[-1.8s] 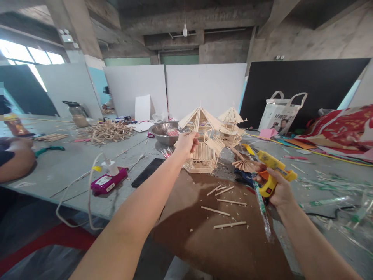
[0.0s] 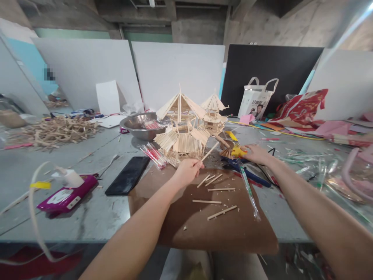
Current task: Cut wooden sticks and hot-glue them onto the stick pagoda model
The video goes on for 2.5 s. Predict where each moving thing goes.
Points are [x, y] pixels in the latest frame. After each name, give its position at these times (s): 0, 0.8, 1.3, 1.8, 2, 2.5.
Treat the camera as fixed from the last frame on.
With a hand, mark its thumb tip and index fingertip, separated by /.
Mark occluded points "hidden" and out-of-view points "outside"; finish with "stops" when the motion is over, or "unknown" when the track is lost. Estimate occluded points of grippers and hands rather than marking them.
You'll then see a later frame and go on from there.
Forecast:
thin wooden stick: [209, 153] [211, 173] [215, 173] [213, 172] [213, 170] [210, 164]
left hand: [202, 164]/[203, 172] [199, 180]/[199, 187] [206, 179]/[203, 188] [205, 178]/[201, 186] [204, 176]/[201, 184] [202, 171]/[201, 178]
right hand: [242, 156]/[241, 151] [224, 175]/[224, 177] [229, 170]/[230, 173] [229, 171]/[228, 172] [232, 167]/[231, 168] [243, 175]/[246, 173]

